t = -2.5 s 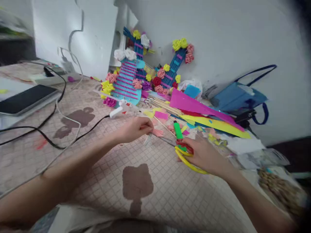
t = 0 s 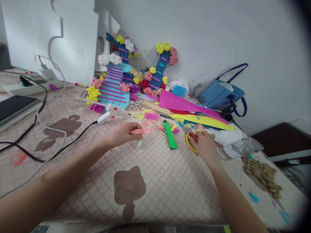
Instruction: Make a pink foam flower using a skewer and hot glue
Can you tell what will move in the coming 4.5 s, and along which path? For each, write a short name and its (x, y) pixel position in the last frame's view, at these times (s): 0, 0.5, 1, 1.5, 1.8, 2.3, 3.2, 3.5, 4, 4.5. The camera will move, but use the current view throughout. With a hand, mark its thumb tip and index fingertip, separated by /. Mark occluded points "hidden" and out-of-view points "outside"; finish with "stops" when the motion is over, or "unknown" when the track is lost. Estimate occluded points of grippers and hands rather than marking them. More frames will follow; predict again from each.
pink foam flower piece: (141, 131) (142, 131) (142, 130) (143, 123) (141, 125) (144, 127) (145, 129) stops
small tape roll: (139, 144) (143, 142) (148, 136) (150, 134) (173, 122) (181, 135) (178, 134) stops
left hand: (141, 137)/(139, 136) (145, 136)/(143, 134) (148, 136)/(144, 134) (141, 124)/(138, 129) (143, 128)/(140, 131) (146, 132)/(143, 136) (145, 133)/(143, 137) stops
right hand: (190, 136)/(193, 134) (137, 148)/(141, 135) (142, 140)/(147, 130) (145, 140)/(148, 128) (168, 124)/(170, 112) (179, 137)/(179, 132) (181, 131)/(181, 127) (181, 147)/(177, 144) (199, 134)/(199, 135) (209, 129)/(207, 129)

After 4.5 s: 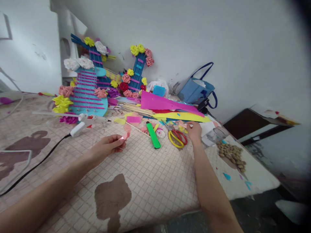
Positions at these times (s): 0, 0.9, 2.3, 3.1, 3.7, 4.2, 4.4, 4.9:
pink foam flower piece: (126, 135) (133, 144) (128, 147) (128, 155) stops
left hand: (128, 140)/(125, 143) (132, 148)/(130, 150) (124, 147)/(128, 147) (127, 150)/(127, 157) (128, 154)/(128, 155) (126, 156)/(130, 152) stops
right hand: (188, 124)/(186, 124) (134, 148)/(137, 137) (136, 146)/(133, 142) (134, 148)/(133, 149) stops

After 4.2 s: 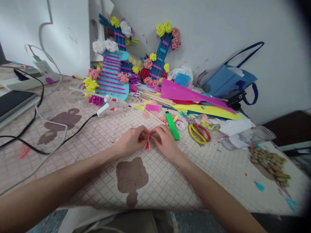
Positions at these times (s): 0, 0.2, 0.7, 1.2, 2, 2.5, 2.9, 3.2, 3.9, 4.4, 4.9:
right hand: (154, 138)/(150, 136) (154, 137)/(150, 136) (154, 137)/(149, 136) (149, 141)/(150, 139) (152, 142)/(150, 140) (152, 139)/(151, 141) stops

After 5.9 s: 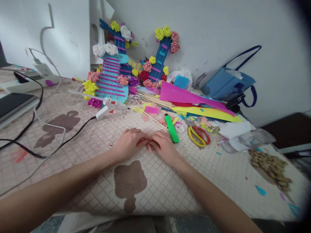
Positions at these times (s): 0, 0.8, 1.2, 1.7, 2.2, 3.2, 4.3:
pink foam flower piece: (149, 142) (148, 142) (147, 141) (144, 137) (138, 136) (137, 139) (138, 144)
wooden skewer: (156, 120) (156, 120) (156, 120) (156, 120) (156, 120) (150, 117) (148, 135)
green utility knife: (172, 129) (172, 129) (172, 129) (172, 129) (172, 129) (172, 129) (170, 122)
left hand: (146, 142)/(146, 142) (145, 140)/(144, 142) (144, 140)/(144, 141) (140, 137)/(140, 137) (135, 134)/(132, 139) (133, 139)/(132, 142) (134, 142)/(134, 145)
right hand: (150, 142)/(149, 145) (149, 140)/(148, 143) (149, 140)/(148, 142) (146, 136)/(144, 140) (139, 136)/(139, 142) (154, 117)/(153, 117) (170, 126)/(172, 122)

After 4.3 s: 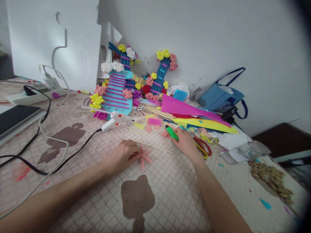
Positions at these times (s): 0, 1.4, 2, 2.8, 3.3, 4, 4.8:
wooden skewer: (154, 147) (154, 147) (149, 145) (144, 158) (144, 160) (147, 158) (149, 163)
green utility knife: (173, 134) (176, 140) stops
left hand: (140, 155)/(139, 158) (142, 154)/(141, 157) (138, 155)/(141, 151) (141, 153)/(140, 153) (141, 152)/(139, 156) (142, 155)/(140, 153) (141, 155)/(143, 154)
right hand: (173, 138)/(175, 133) (145, 153)/(144, 158) (153, 145)/(152, 145) (146, 154)/(144, 153) (146, 152)/(144, 155) (150, 159)/(150, 161) (152, 164)/(150, 164)

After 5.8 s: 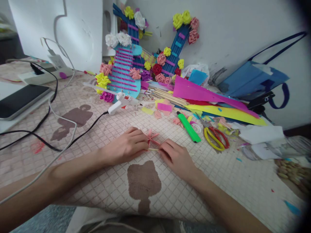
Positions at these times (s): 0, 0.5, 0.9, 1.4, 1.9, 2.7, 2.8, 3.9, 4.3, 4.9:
wooden skewer: (155, 150) (153, 150) (152, 149) (152, 147) stops
left hand: (148, 149)/(150, 150) (148, 148)/(148, 150) (148, 149)/(150, 146) (149, 146)/(150, 143) (148, 145)/(147, 147) (148, 145)/(146, 148) (147, 145)/(145, 147) (147, 146)/(143, 150) (148, 147)/(147, 148) (148, 147)/(146, 148)
right hand: (160, 151)/(158, 152) (154, 153)/(153, 151) (153, 149)/(152, 150) (153, 147)/(152, 147) (152, 148)/(152, 147) (152, 147)/(152, 148) stops

